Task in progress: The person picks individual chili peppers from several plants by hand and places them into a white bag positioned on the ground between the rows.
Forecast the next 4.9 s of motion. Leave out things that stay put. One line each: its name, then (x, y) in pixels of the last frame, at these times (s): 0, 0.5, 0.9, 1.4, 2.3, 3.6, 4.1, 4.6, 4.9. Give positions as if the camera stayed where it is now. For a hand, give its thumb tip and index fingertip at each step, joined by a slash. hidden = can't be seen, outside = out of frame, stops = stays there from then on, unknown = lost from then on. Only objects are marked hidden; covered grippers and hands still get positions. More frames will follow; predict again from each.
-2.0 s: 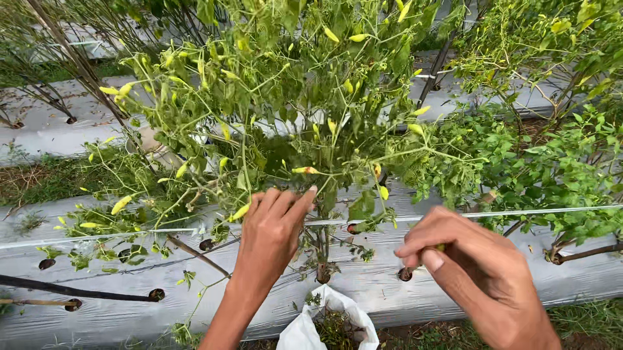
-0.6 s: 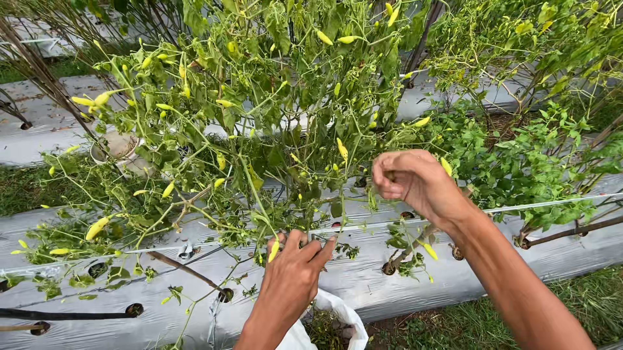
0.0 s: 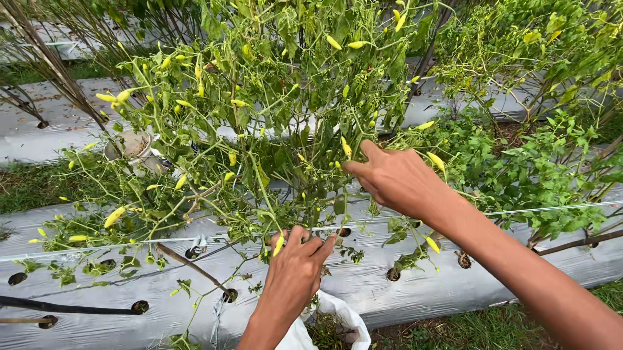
yellow-orange chili pepper: (346, 147) (346, 195) (356, 194) (369, 194) hidden hidden hidden hidden hidden
left hand: (315, 261)/(335, 242) (315, 265)/(330, 242) (338, 254)/(344, 251) (346, 241)/(344, 248) (359, 241)/(353, 250) (347, 237)/(343, 250) (345, 236)/(341, 248) stops
right hand: (360, 175)/(360, 173) (342, 196)/(355, 193) (350, 178)/(350, 185) (352, 179)/(350, 185) (364, 175)/(367, 174) (428, 178)/(400, 186) (420, 177)/(407, 178) (389, 190)/(396, 188) (391, 197)/(394, 192)

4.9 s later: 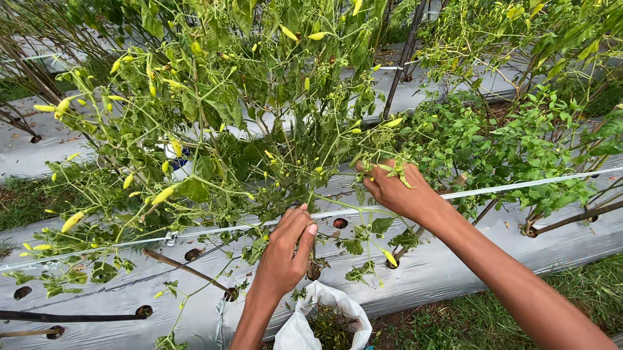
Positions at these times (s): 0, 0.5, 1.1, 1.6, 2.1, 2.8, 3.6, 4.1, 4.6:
left hand: (313, 231)/(314, 241) (300, 235)/(310, 231) (295, 244)/(305, 228) (344, 315)/(353, 315) (348, 255)/(362, 245) (350, 254)/(349, 255) (352, 256)/(354, 256) stops
right hand: (371, 185)/(374, 180) (445, 193)/(441, 178) (343, 309)/(349, 298) (371, 327)/(363, 326) (354, 307)/(352, 298) (349, 258)/(351, 253) (365, 267)/(359, 263) (354, 260)/(351, 262) (351, 267)/(346, 266)

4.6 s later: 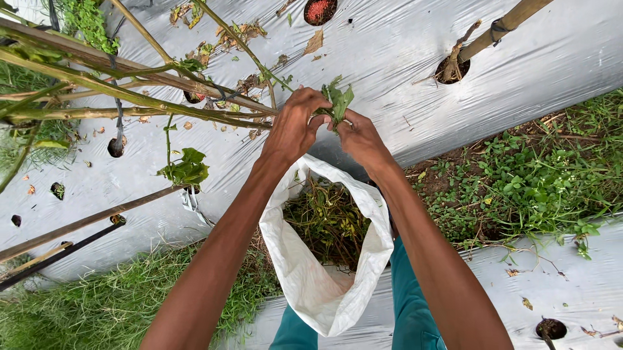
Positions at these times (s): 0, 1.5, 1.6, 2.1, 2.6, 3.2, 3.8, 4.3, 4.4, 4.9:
left hand: (333, 118)/(336, 107) outside outside outside outside outside outside outside outside outside
right hand: (340, 129)/(328, 130) outside outside outside outside outside outside outside outside outside

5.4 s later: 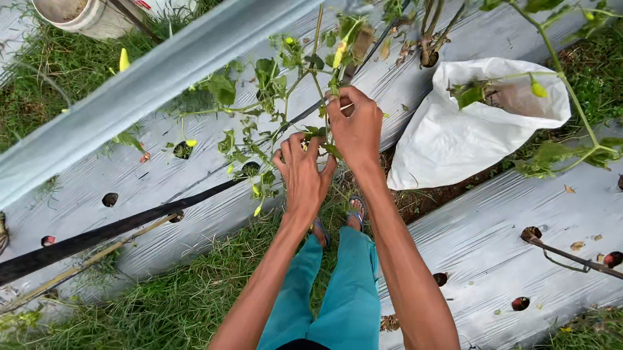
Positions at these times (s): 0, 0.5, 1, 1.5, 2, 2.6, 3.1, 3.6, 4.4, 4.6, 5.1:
yellow chili pepper with brown blemish: (339, 54) (339, 54) (346, 88) hidden hidden hidden hidden hidden hidden hidden hidden
left hand: (326, 162)/(323, 151) (317, 161)/(312, 146) (313, 163)/(303, 148) (323, 164)/(310, 154) (321, 159)/(319, 157) (327, 160)/(342, 157) (325, 163)/(339, 156) (325, 178)/(329, 154) (372, 171)/(373, 147) (377, 172)/(377, 148) (323, 169)/(295, 141)
right hand: (334, 106)/(327, 100) (335, 100)/(320, 101) (349, 112)/(332, 114) (348, 82)/(349, 97) (385, 95)/(378, 93) (325, 232)/(310, 233) (276, 215)/(283, 222) (321, 215)/(313, 227) (381, 231)/(366, 222) (381, 218)/(373, 220) (412, 211)/(409, 215)

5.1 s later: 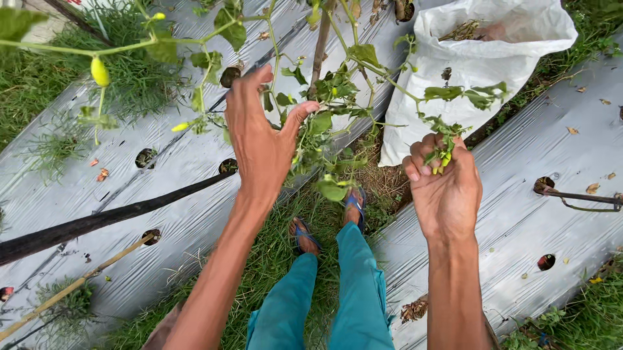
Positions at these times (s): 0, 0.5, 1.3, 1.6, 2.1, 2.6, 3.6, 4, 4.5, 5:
left hand: (318, 104)/(273, 70) (322, 109)/(329, 102) (349, 97)/(371, 98) (332, 106)/(346, 107) (336, 114)/(348, 107) (349, 110)/(354, 98) (370, 111)/(373, 99) (387, 95)/(370, 57) (381, 85)/(364, 79) (346, 101)/(333, 88)
right hand: (448, 147)/(446, 154) (437, 174)/(437, 179) (409, 185)/(390, 186) (387, 174)/(372, 169) (385, 179)/(374, 168) (331, 173)/(342, 183) (421, 147)/(403, 146) (408, 185)/(413, 170) (392, 161)/(384, 181) (359, 172)/(347, 169)

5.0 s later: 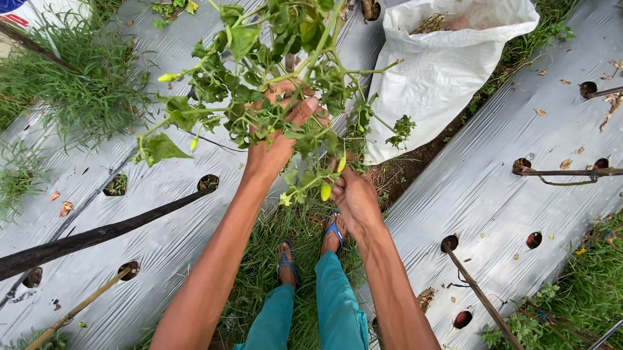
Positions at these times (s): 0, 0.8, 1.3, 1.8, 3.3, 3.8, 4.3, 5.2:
left hand: (321, 100)/(306, 89) (285, 123)/(293, 117) (250, 121)/(282, 137) (153, 173)/(146, 152) outside/(516, 336) (546, 283)/(533, 297) outside outside
right hand: (344, 174)/(331, 173) (315, 164)/(303, 169) (294, 193)/(281, 203) (464, 46)/(471, 31) outside unknown

